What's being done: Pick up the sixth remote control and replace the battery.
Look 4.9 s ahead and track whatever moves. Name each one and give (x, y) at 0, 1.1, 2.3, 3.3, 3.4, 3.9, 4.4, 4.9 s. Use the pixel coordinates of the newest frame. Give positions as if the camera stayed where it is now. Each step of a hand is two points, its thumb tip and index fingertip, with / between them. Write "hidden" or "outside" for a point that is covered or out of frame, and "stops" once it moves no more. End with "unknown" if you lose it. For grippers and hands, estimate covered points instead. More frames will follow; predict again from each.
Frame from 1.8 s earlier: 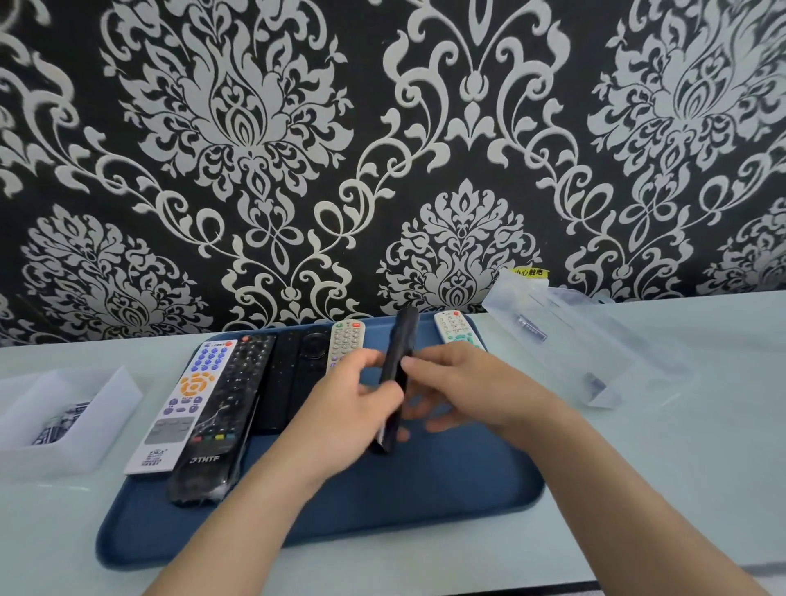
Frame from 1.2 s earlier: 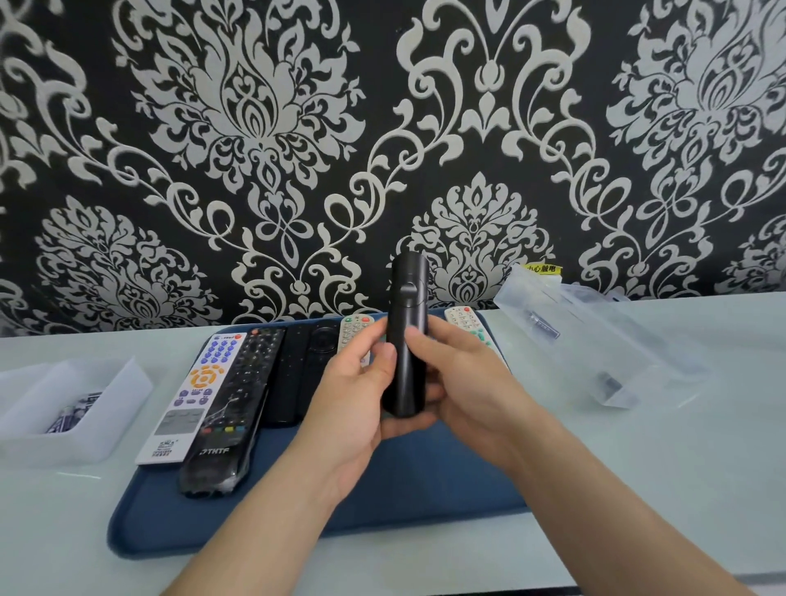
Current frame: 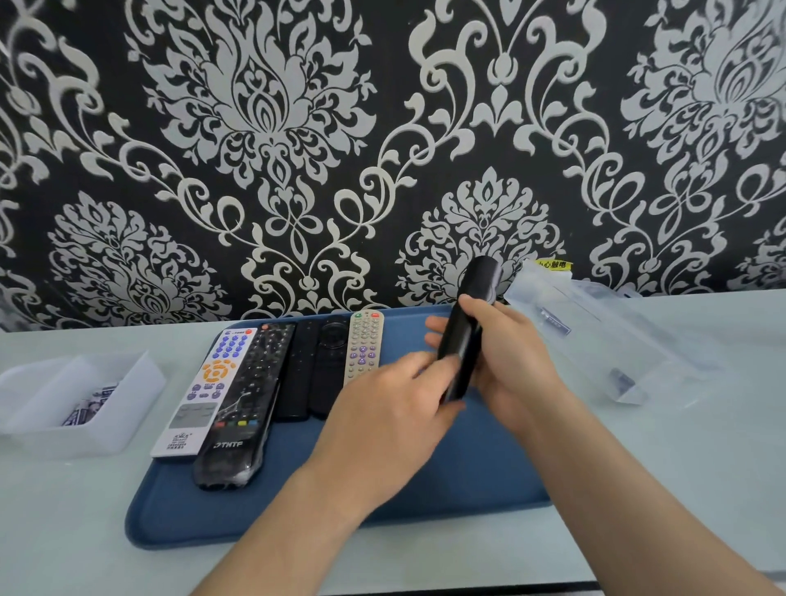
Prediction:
slim black remote control: (467, 327) (458, 323) (439, 335) (416, 331) (411, 334) (442, 358) (438, 378) (445, 381)
black battery cover: (458, 350) (419, 467) stops
purple AAA battery: hidden (453, 361) (439, 378) hidden hidden hidden hidden hidden
purple AAA battery: hidden (465, 362) (450, 386) (475, 310) (436, 292) (433, 306) (426, 332) (435, 333)
left hand: (454, 400)/(452, 368) (392, 368)/(401, 356) (438, 369)/(447, 353) (403, 342)/(399, 325) (408, 344)/(399, 349) (424, 338)/(400, 338) (438, 349)/(423, 312) (447, 353)/(439, 314)
right hand: (457, 296)/(452, 305) (453, 277)/(428, 296) (432, 297)/(429, 330) (426, 330)/(409, 312) (432, 303)/(421, 296) (431, 287)/(401, 303) (417, 320)/(404, 338) (433, 322)/(411, 332)

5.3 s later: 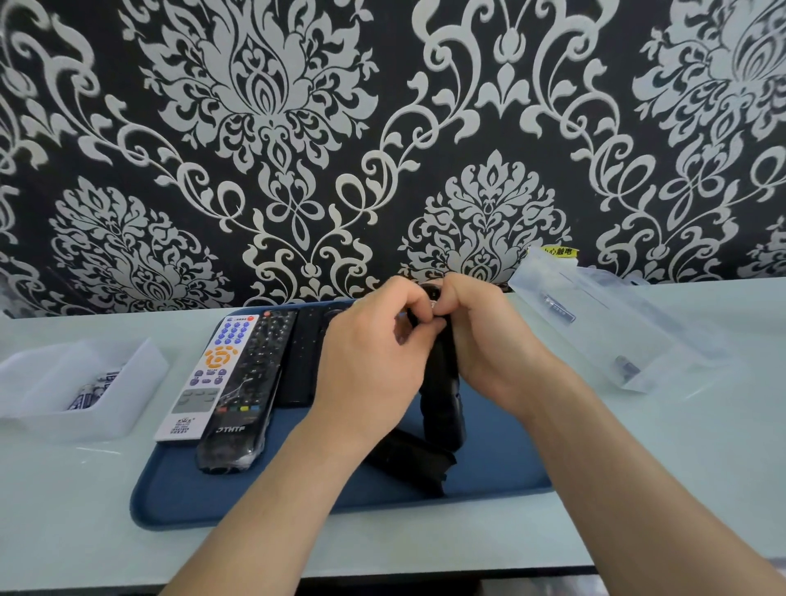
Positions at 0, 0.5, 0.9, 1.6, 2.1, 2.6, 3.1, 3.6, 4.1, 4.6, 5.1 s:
slim black remote control: (440, 369) (395, 324) (257, 372) (331, 379) (609, 289) (688, 327) (682, 330) (680, 306) (532, 300) (431, 333) (420, 339)
purple AAA battery: (375, 317) (308, 316) hidden hidden hidden hidden hidden hidden hidden hidden hidden
purple AAA battery: (559, 310) (559, 310) (559, 310) (559, 310) (559, 310) (559, 310) (564, 315) (616, 269) (485, 270) (378, 288) (383, 279)
purple AAA battery: hidden hidden hidden hidden hidden (575, 305) (585, 291) (597, 274) (455, 268) (346, 295) (334, 282)
left hand: (435, 322)/(425, 319) (314, 297)/(328, 278) (82, 324)/(119, 293) (310, 284)/(322, 279) (530, 257)/(549, 245) (553, 304)/(563, 305) (558, 313)/(562, 312) (612, 284)/(622, 247) (466, 279)/(493, 245) (406, 303)/(379, 272) (402, 283)/(381, 274)
right hand: (426, 319)/(403, 315) (389, 259)/(373, 257) (239, 309)/(228, 304) (285, 331)/(285, 293) (576, 264)/(587, 259) (649, 327)/(654, 306) (639, 329)/(636, 314) (625, 271)/(620, 279) (479, 263)/(483, 276) (389, 277)/(381, 303) (415, 252)/(358, 298)

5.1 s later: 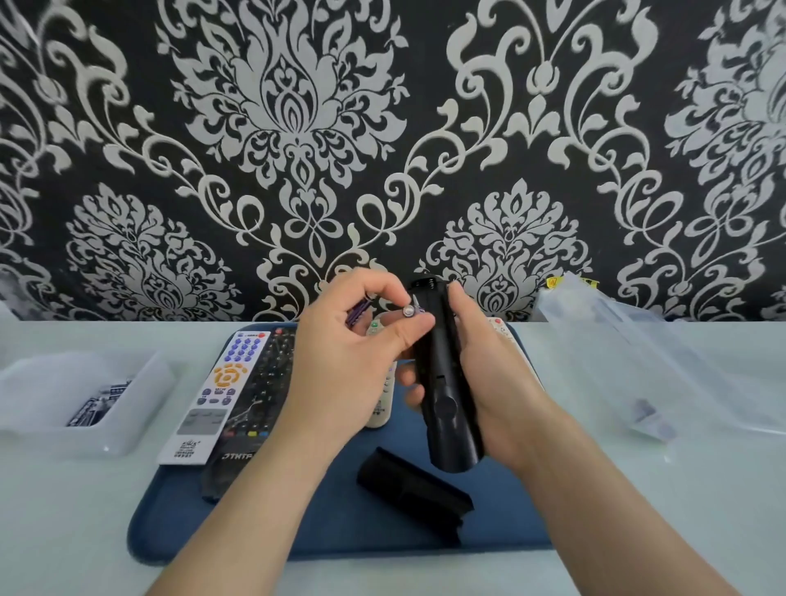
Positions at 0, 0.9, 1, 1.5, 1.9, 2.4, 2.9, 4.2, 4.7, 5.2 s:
slim black remote control: (442, 374) (446, 366) (442, 368) (415, 379) (415, 376) (451, 361) (444, 367) (448, 381) (448, 382) (484, 343)
purple AAA battery: (409, 311) (440, 314) (437, 307) (397, 302) (395, 321) (444, 297) (423, 301) (413, 320) (409, 354) (445, 383)
purple AAA battery: (359, 312) (354, 312) (354, 312) (351, 311) (343, 310) (368, 310) (357, 299) (403, 328) (401, 363) (457, 389)
left hand: (428, 316)/(408, 307) (456, 326)/(456, 287) (452, 324)/(443, 282) (415, 316)/(403, 253) (388, 291)/(393, 277) (371, 298)/(393, 283) (400, 283)/(397, 294) (401, 293)/(394, 275) (395, 327)/(400, 330) (431, 452)/(421, 411)
right hand: (441, 283)/(378, 326) (443, 282)/(412, 342) (443, 280)/(411, 341) (415, 284)/(369, 385) (393, 324)/(381, 349) (437, 299)/(407, 318) (432, 298)/(396, 333) (407, 324)/(397, 346) (413, 380)/(413, 379) (494, 288)/(477, 300)

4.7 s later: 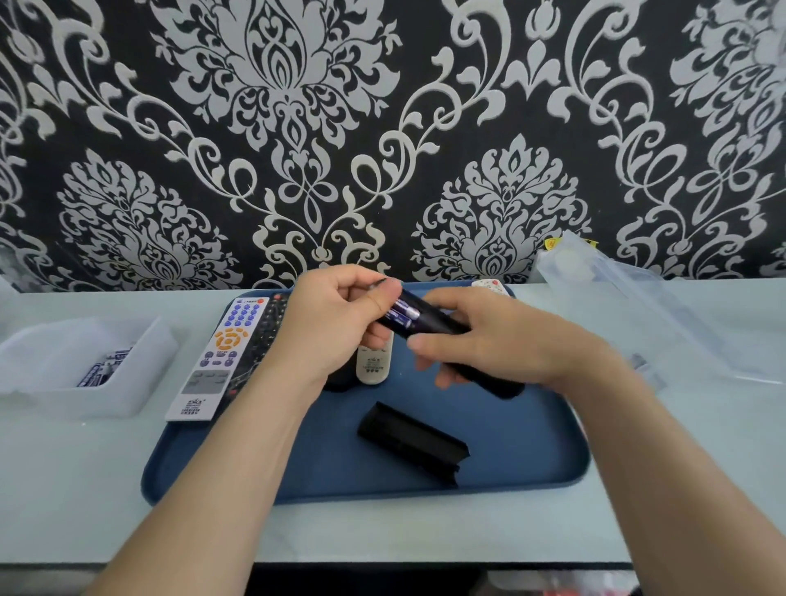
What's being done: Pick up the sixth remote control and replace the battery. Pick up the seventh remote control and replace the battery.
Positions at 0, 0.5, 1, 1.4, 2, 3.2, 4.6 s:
slim black remote control: (445, 337) (481, 300) (478, 302) (460, 298) (456, 307) (442, 337) (429, 323)
black battery cover: (414, 442) (414, 442) (408, 323) (433, 313) (441, 330) (439, 359) hidden
purple AAA battery: (405, 311) (442, 340) (453, 349) hidden hidden hidden hidden
purple AAA battery: (398, 320) (453, 346) (466, 354) (425, 352) hidden hidden hidden
white remote control with blue back: (490, 290) (490, 290) hidden hidden hidden hidden (497, 311)
left hand: (391, 285)/(396, 288) (428, 404)/(418, 366) (409, 351)/(430, 305) (428, 326)/(432, 286) (447, 376)/(451, 276) (444, 455)/(432, 344) (432, 371)/(438, 318)
right hand: (409, 336)/(410, 335) (490, 244)/(473, 257) (481, 241)/(461, 246) (468, 243)/(445, 246) (472, 250)/(449, 245) (443, 262)/(430, 257) (480, 346)/(494, 315)

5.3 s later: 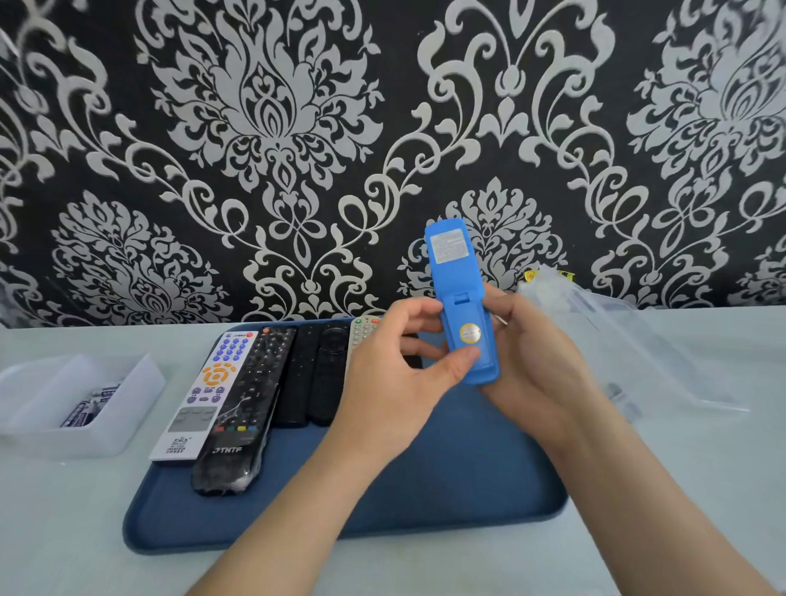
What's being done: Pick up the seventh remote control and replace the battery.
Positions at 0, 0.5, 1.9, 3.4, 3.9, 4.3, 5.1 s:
white remote control with blue back: (461, 301) (456, 313) (480, 313) (442, 326) (457, 315) (457, 311) (448, 315)
blue battery cover: (469, 335) (451, 358) (447, 473) stops
blue and orange battery: hidden hidden (478, 342) (438, 351) (444, 332) hidden hidden
blue and orange battery: hidden hidden (495, 341) (462, 371) (469, 345) stops
left hand: (477, 348)/(453, 311) (454, 361)/(447, 310) (451, 351)/(457, 340) (452, 345)/(438, 326) (453, 333)/(449, 318) (452, 346)/(464, 334) (461, 358)/(463, 316)
right hand: (472, 304)/(437, 286) (447, 328)/(416, 305) (490, 285)/(453, 308) (457, 290)/(411, 333) (476, 287)/(423, 299) (481, 278)/(419, 295) (460, 278)/(409, 313)

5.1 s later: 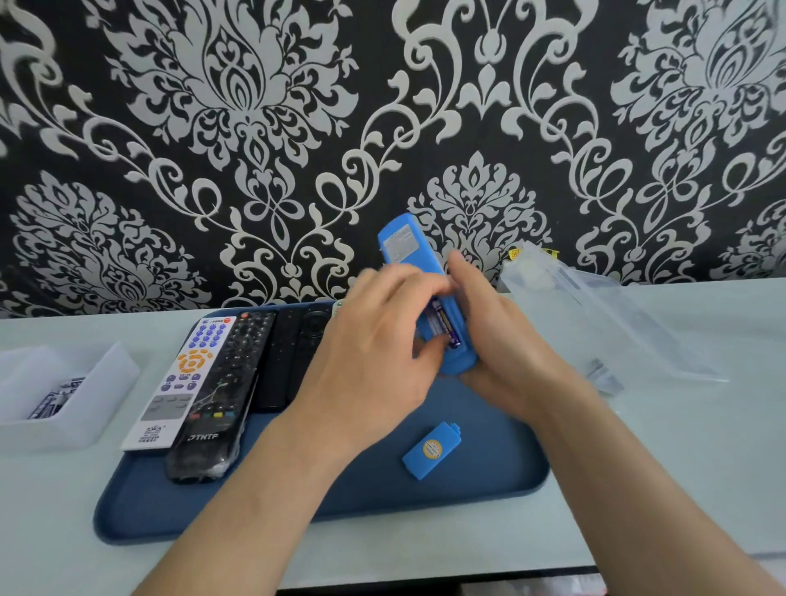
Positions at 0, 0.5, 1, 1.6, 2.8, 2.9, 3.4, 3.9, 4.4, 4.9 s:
white remote control with blue back: (427, 292) (453, 334) (446, 348) (444, 348) (301, 346) (262, 359) (210, 380) (399, 356) (641, 328) (683, 357)
blue and orange battery: (446, 323) (451, 298) (439, 307) (433, 315) (234, 277) (173, 278) (98, 336) (19, 397) hidden hidden
left hand: (441, 336)/(441, 292) (445, 306)/(425, 298) (430, 316)/(418, 308) (423, 300)/(419, 295) (263, 272)/(286, 265) (203, 274)/(231, 261) (65, 335)/(89, 313) (356, 274)/(370, 263) (591, 290)/(609, 257) (539, 324)/(535, 329)
right hand: (439, 254)/(387, 291) (441, 267)/(427, 289) (438, 270)/(421, 302) (430, 271)/(426, 311) (270, 266)/(277, 308) (223, 278)/(245, 330) (177, 308)/(171, 342) (361, 296)/(346, 320) (599, 270)/(601, 285) (640, 343)/(636, 318)

